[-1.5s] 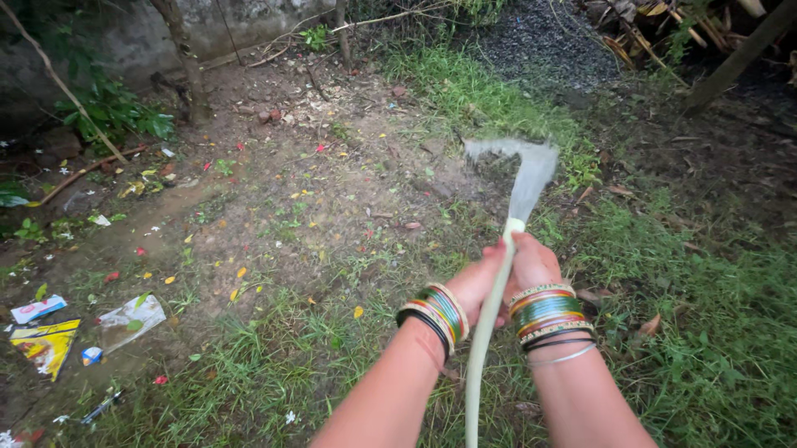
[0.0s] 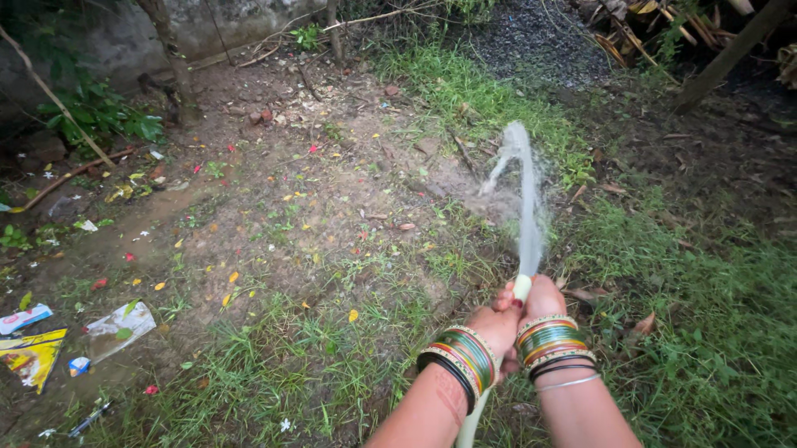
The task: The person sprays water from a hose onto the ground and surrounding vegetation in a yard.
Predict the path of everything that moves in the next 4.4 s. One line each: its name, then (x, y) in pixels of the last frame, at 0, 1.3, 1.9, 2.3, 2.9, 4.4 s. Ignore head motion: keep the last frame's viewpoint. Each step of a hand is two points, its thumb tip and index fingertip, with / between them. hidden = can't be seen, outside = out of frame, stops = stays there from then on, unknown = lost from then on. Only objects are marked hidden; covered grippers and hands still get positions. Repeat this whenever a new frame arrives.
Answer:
pale green garden hose: (513, 309) (595, 361) (605, 371) (693, 382) (714, 415) outside
left hand: (516, 300)/(507, 320) (588, 368)/(586, 396) (632, 339)/(617, 380) (692, 372)/(675, 402) (699, 398)/(686, 393) (678, 428)/(650, 441)
right hand: (527, 277)/(515, 282) (610, 357)/(593, 352) (649, 347)/(633, 342) (698, 375)/(691, 370) (712, 409)/(708, 411) outside/(689, 446)

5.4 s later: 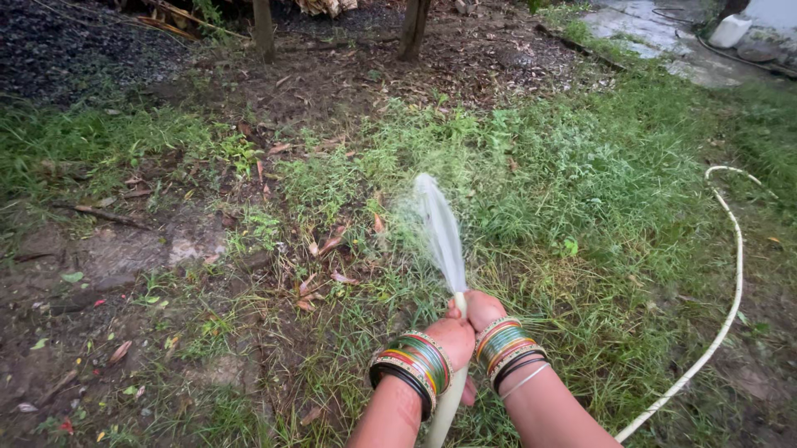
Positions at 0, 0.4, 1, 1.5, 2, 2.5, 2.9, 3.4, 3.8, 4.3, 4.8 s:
pale green garden hose: (461, 311) (462, 309) (477, 279) (496, 266) (502, 273) (516, 278) (521, 272) (544, 276) (545, 281) (545, 278) (568, 293)
left hand: (467, 323)/(463, 335) (469, 325)/(466, 335) (479, 297)/(490, 310) (485, 285)/(487, 311) (489, 288)/(485, 319) (504, 291)/(484, 303) (514, 273)/(486, 271) (554, 266)/(531, 289) (532, 288)/(521, 325) (537, 291)/(513, 312) (560, 303)/(534, 324)
right hand: (462, 296)/(454, 301) (464, 291)/(453, 302) (467, 268)/(466, 271) (491, 252)/(488, 253) (493, 260)/(492, 262) (509, 267)/(507, 268) (508, 270)/(499, 271) (536, 259)/(534, 263) (551, 264)/(542, 264) (553, 261)/(539, 270) (578, 282)/(566, 286)

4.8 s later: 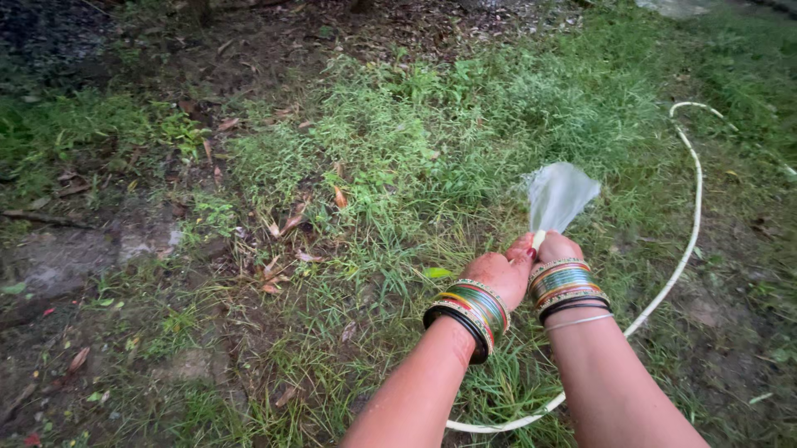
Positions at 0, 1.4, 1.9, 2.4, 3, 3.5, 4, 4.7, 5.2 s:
pale green garden hose: (538, 241) (585, 268) (575, 269) (553, 273) (528, 273) (518, 268) (517, 265) (522, 252) (525, 255)
left hand: (531, 251)/(507, 274) (575, 269)/(546, 289) (564, 273)/(536, 286) (552, 278)/(536, 285) (525, 275)/(514, 282) (517, 273)/(511, 277) (517, 272)/(511, 280) (517, 265)/(500, 273) (521, 264)/(514, 264)
right hand: (546, 230)/(535, 235) (588, 261)/(583, 262) (575, 265)/(569, 263) (554, 270)/(546, 265) (528, 268)/(512, 262) (517, 260)/(504, 260) (527, 254)/(505, 257) (532, 242)/(513, 244) (538, 240)/(519, 245)

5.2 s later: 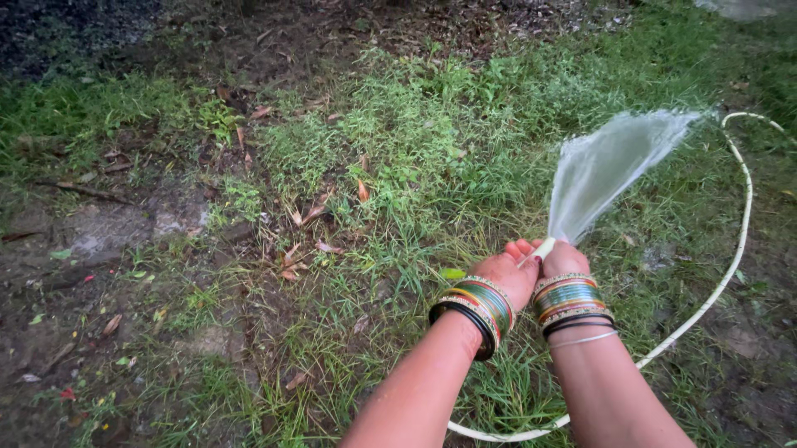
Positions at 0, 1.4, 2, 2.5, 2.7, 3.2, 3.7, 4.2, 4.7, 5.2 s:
pale green garden hose: (542, 251) (546, 250) (557, 250) (559, 250) (556, 249) (566, 250) (565, 253) (547, 258) stops
left hand: (535, 257)/(528, 258) (541, 258)/(524, 270) (550, 260)/(529, 281) (550, 258)/(527, 279) (550, 258)/(528, 278) (560, 258)/(537, 276) (562, 261)/(536, 274) (541, 270)/(517, 288) (542, 275)/(516, 295) (537, 279)/(513, 302)
right hand: (557, 239)/(536, 242) (556, 239)/(542, 237) (563, 236)/(551, 239) (568, 238)/(552, 241) (559, 238)/(549, 240) (562, 237)/(559, 238) (572, 240)/(561, 236) (548, 240)/(541, 246) (551, 242)/(543, 249) (540, 242)/(535, 247)

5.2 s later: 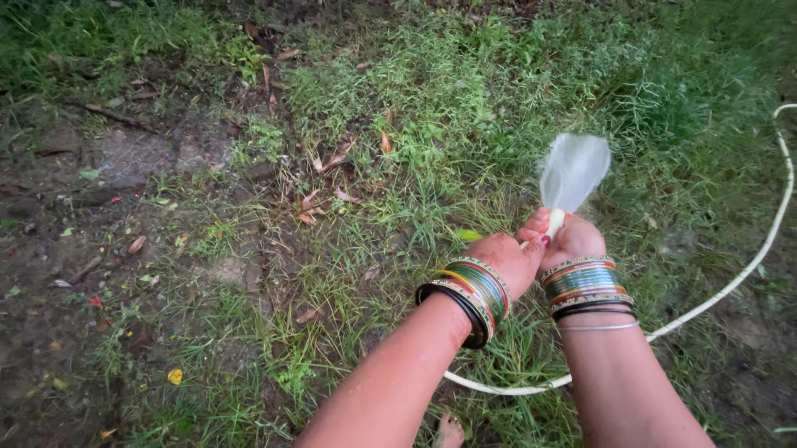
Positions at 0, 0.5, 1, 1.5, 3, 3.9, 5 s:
pale green garden hose: (554, 225) (546, 225) (562, 261) (605, 351) outside outside outside
left hand: (543, 239)/(515, 262) (539, 241)/(513, 263) (577, 291)/(550, 316) (645, 415)/(590, 428) outside outside outside
right hand: (552, 206)/(546, 211) (546, 210)/(538, 214) (537, 239)/(540, 244) (567, 313)/(572, 322) outside outside outside

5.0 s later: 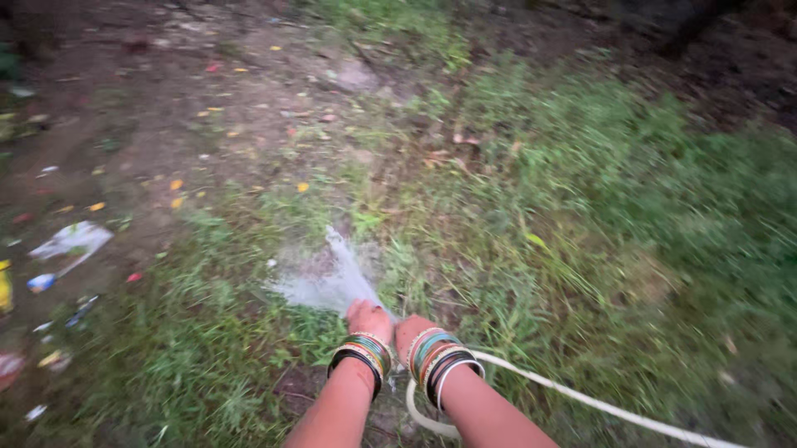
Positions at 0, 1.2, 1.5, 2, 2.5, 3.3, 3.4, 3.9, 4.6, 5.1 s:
pale green garden hose: (408, 348) (260, 261) (169, 154) outside outside (95, 30) (94, 24) outside outside outside
left hand: (378, 306)/(374, 303) (208, 224)/(231, 229) (116, 86)/(145, 108) outside outside (77, 20)/(88, 53) (72, 11)/(91, 45) outside outside outside
right hand: (405, 340)/(405, 340) (209, 191)/(213, 214) (117, 73)/(103, 97) outside outside (93, 9)/(90, 22) (90, 5)/(84, 17) outside outside outside

